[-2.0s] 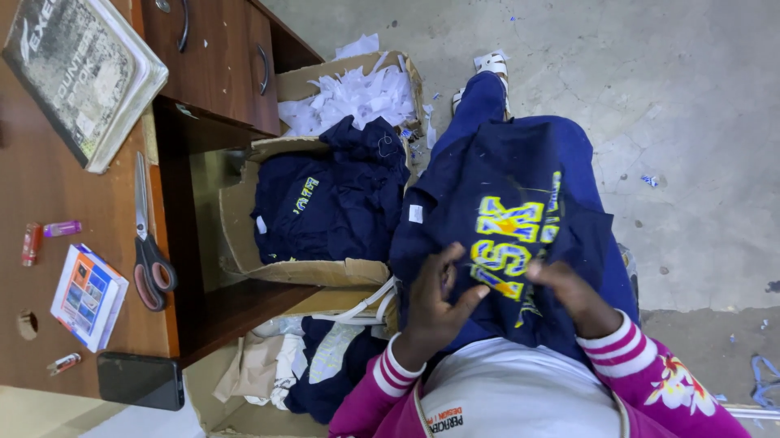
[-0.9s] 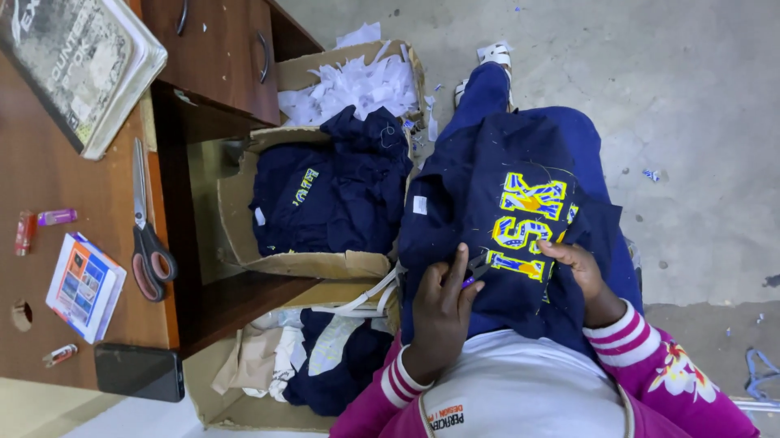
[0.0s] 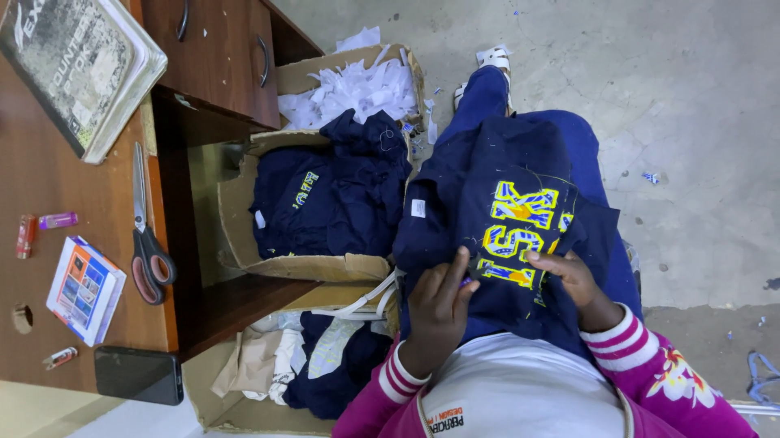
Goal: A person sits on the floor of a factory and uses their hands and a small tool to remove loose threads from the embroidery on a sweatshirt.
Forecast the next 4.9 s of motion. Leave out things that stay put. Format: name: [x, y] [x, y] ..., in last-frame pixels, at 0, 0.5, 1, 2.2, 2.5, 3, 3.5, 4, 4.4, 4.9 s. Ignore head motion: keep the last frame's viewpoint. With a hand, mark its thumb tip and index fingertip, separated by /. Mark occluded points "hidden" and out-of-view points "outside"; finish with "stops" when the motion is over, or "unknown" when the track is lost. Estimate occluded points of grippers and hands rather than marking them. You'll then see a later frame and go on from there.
small purple thread snips: [469, 279] [475, 280] [480, 284] [476, 279] [478, 280] [481, 281] [482, 278] [483, 276] [482, 277] [476, 298]
left hand: [477, 282]/[469, 247] [480, 287]/[478, 257] [480, 289]/[486, 263] [470, 284]/[476, 261] [477, 285]/[481, 264] [480, 289]/[483, 264] [478, 284]/[487, 265] [479, 283]/[486, 267] [478, 285]/[485, 266] [501, 299]/[516, 283]
right hand: [536, 273]/[524, 260] [541, 270]/[530, 260] [539, 257]/[531, 238] [533, 277]/[523, 253] [536, 287]/[524, 274] [527, 266]/[520, 239] [523, 267]/[514, 248] [522, 267]/[513, 249] [523, 270]/[514, 249] [512, 294]/[502, 279]

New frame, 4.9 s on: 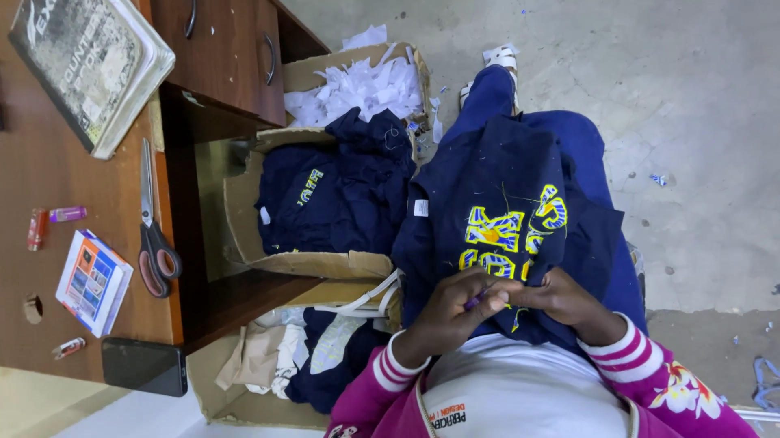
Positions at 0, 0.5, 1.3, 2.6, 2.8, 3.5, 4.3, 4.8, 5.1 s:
navy sweatshirt with yellow embroidered letters: [507, 231] [508, 233] [508, 232] [509, 229] [490, 243] [540, 268] [536, 246] [546, 266] [525, 250]
small purple thread snips: [475, 301] [487, 289] [506, 270] [386, 259] [376, 264] [429, 270] [442, 314] [514, 300] [496, 325]
left hand: [500, 301]/[515, 286] [452, 243]/[452, 210] [511, 277]/[508, 237] [421, 243]/[412, 249] [399, 240]/[399, 235] [462, 270]/[472, 262] [466, 285]/[475, 275] [514, 286]/[537, 264] [491, 324]/[511, 288]
right hand: [512, 298]/[502, 283] [511, 286]/[497, 256] [554, 250]/[536, 257] [522, 253]/[526, 230] [508, 328]/[497, 295] [530, 227]/[525, 217] [547, 360]/[572, 266] [510, 353]/[492, 339] [552, 305]/[532, 274]

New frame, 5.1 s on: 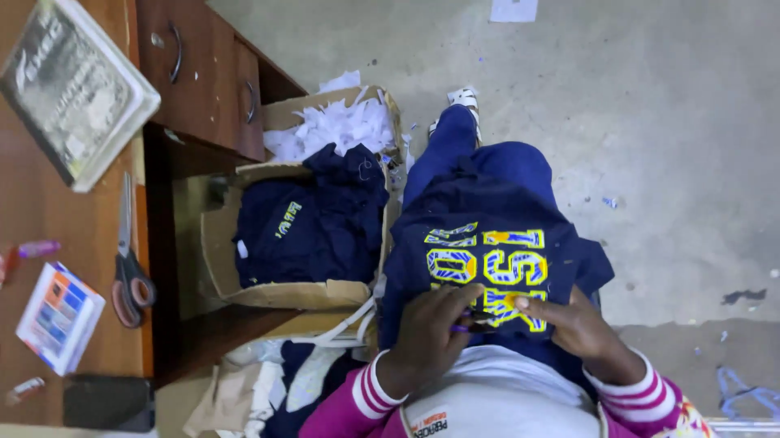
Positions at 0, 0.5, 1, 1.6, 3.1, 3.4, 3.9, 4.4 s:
small purple thread snips: [468, 324] [449, 305] [450, 304] [453, 304] [450, 305] [449, 303] [454, 304] [459, 303]
left hand: [464, 325]/[480, 288] [468, 319]/[480, 292] [465, 321]/[477, 293] [468, 321]/[482, 296] [470, 334]/[476, 303] [472, 320]/[474, 305] [476, 328]/[484, 302] [477, 323]/[481, 305]
right hand: [519, 305]/[502, 278] [543, 281]/[522, 260] [546, 284]/[522, 266] [545, 288]/[523, 267] [541, 297]/[524, 281] [535, 290]/[512, 272] [543, 294]/[526, 277] [535, 317]/[520, 290]

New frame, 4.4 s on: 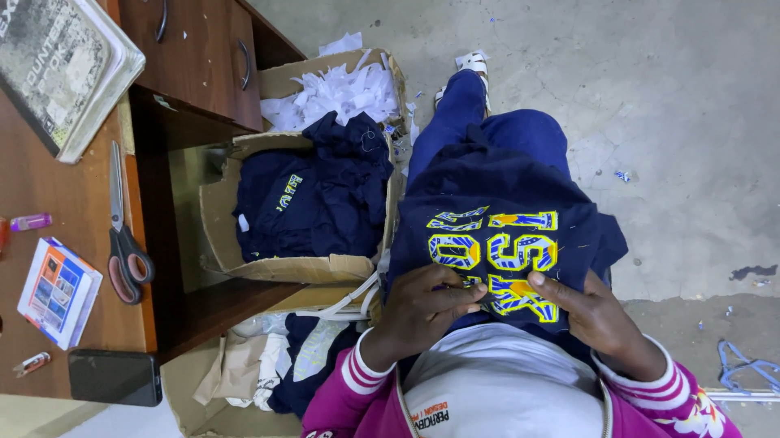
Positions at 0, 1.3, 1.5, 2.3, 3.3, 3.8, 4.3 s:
right hand: [539, 300]/[524, 272] [533, 297]/[510, 279] [528, 297]/[506, 279] [525, 287]/[508, 264] [529, 296]/[515, 274] [523, 285]/[517, 268] [525, 302]/[512, 278]

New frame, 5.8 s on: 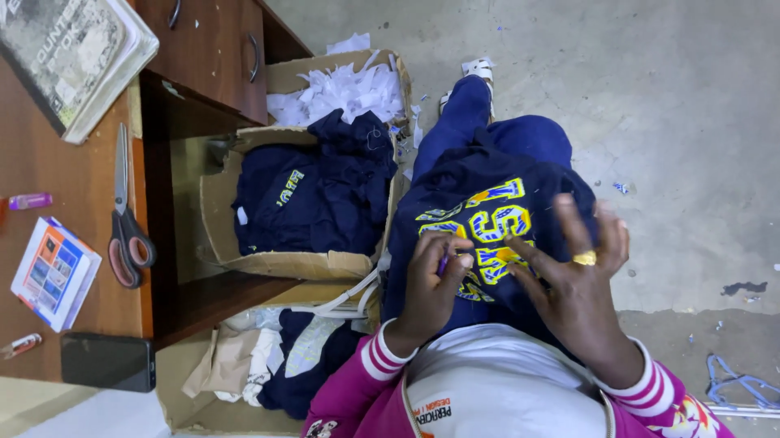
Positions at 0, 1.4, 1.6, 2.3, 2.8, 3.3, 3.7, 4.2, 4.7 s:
navy sweatshirt with yellow embroidered letters: [491, 229] [503, 222] stops
small purple thread snips: [445, 262] [479, 272] [479, 272] [459, 268] [478, 273] [483, 272] stops
left hand: [467, 259]/[471, 245] [474, 280]/[479, 258] [473, 279]/[479, 259] [462, 279]/[459, 251] [475, 283]/[478, 261] [478, 279]/[480, 260] [481, 280]/[484, 261] [473, 281]/[479, 257] [474, 281]/[482, 257]
right hand: [512, 269]/[512, 239] [505, 261]/[502, 260] [503, 261]/[502, 261] [509, 262]/[502, 258] [506, 260]/[501, 258] [508, 263]/[505, 261] [513, 262]/[505, 258] stops

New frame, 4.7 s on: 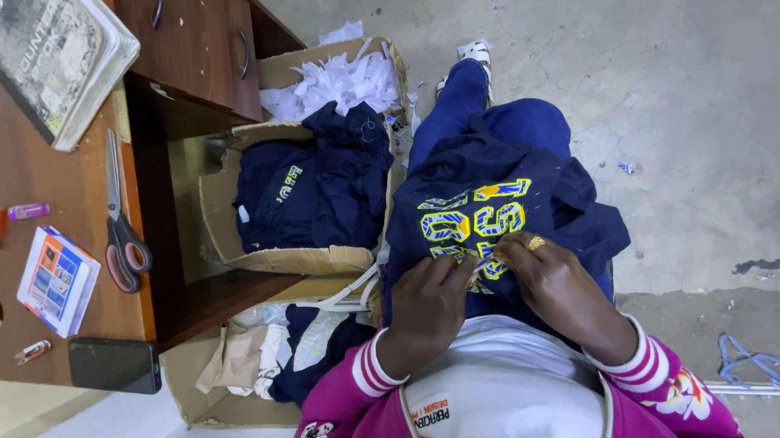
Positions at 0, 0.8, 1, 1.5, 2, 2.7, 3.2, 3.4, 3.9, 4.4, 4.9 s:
small purple thread snips: [480, 264] [480, 263] [481, 264] [483, 259] [485, 259] [483, 261] [463, 253] [470, 258] [490, 260] stops
left hand: [468, 277]/[475, 253] [477, 273]/[477, 253] [481, 270]/[481, 250] [480, 267]/[481, 249] [483, 266]/[483, 247] [481, 264]/[485, 245] [471, 261]/[473, 235] [473, 268]/[474, 242] [488, 262]/[491, 244] [486, 258]/[492, 248] [488, 260]/[492, 251]
right hand: [516, 271]/[500, 248] [502, 247]/[499, 249] [501, 250]/[497, 251] [505, 248]/[499, 251] [501, 243]/[502, 246] [507, 245]/[509, 252] [494, 259]/[498, 252] [499, 249]/[501, 248] [509, 246]/[510, 250] stops

